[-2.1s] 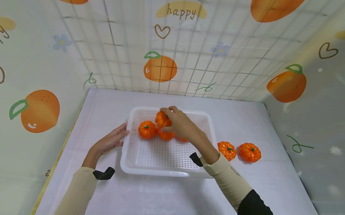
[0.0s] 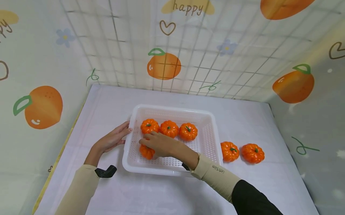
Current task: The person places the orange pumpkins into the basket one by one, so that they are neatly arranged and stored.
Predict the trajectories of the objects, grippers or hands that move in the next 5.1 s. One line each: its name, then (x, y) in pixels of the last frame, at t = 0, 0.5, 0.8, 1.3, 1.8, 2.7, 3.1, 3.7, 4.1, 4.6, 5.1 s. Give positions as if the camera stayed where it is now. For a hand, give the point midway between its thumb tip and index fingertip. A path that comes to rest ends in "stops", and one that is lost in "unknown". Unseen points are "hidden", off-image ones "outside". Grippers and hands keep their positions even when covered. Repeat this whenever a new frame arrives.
small orange pumpkin: (230, 152) (230, 152) (230, 152) (230, 152) (230, 152) (230, 151) (229, 151) (233, 145) (235, 138) (231, 130) (217, 125)
right hand: (158, 150) (160, 145) (165, 137) (194, 126) (227, 124) (235, 147) (234, 148) (239, 142) (242, 136) (238, 128) (225, 124)

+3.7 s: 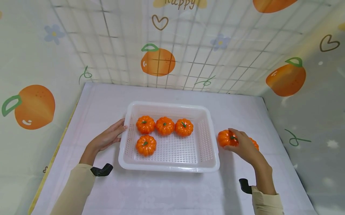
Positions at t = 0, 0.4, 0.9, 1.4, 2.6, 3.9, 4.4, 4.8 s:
small orange pumpkin: (227, 139) (230, 132) (225, 124) (212, 120) (171, 137) (165, 147) stops
right hand: (234, 137) (237, 131) (233, 123) (219, 119) (181, 136) (176, 145) (176, 146) (177, 141)

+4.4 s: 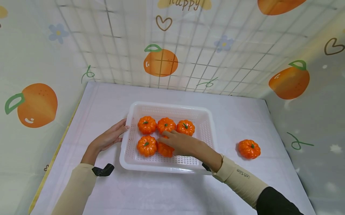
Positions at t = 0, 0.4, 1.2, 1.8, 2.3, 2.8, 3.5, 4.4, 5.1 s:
small orange pumpkin: (249, 149) (249, 149) (249, 149) (249, 149) (249, 149) (249, 149) (248, 148) (247, 145) (240, 133)
right hand: (177, 147) (179, 142) (196, 128) (232, 127) (252, 137) (254, 143) (254, 145) (253, 142) (248, 131)

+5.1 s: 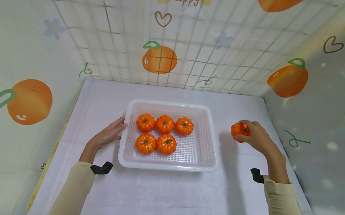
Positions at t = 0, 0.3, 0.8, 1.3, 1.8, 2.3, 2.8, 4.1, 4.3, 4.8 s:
small orange pumpkin: (240, 132) (237, 126) (226, 118) (208, 120) (194, 128) (187, 137) (187, 142) (186, 146) stops
right hand: (246, 129) (243, 123) (232, 117) (215, 120) (201, 128) (194, 136) (196, 143) (192, 143) (192, 143) (193, 133)

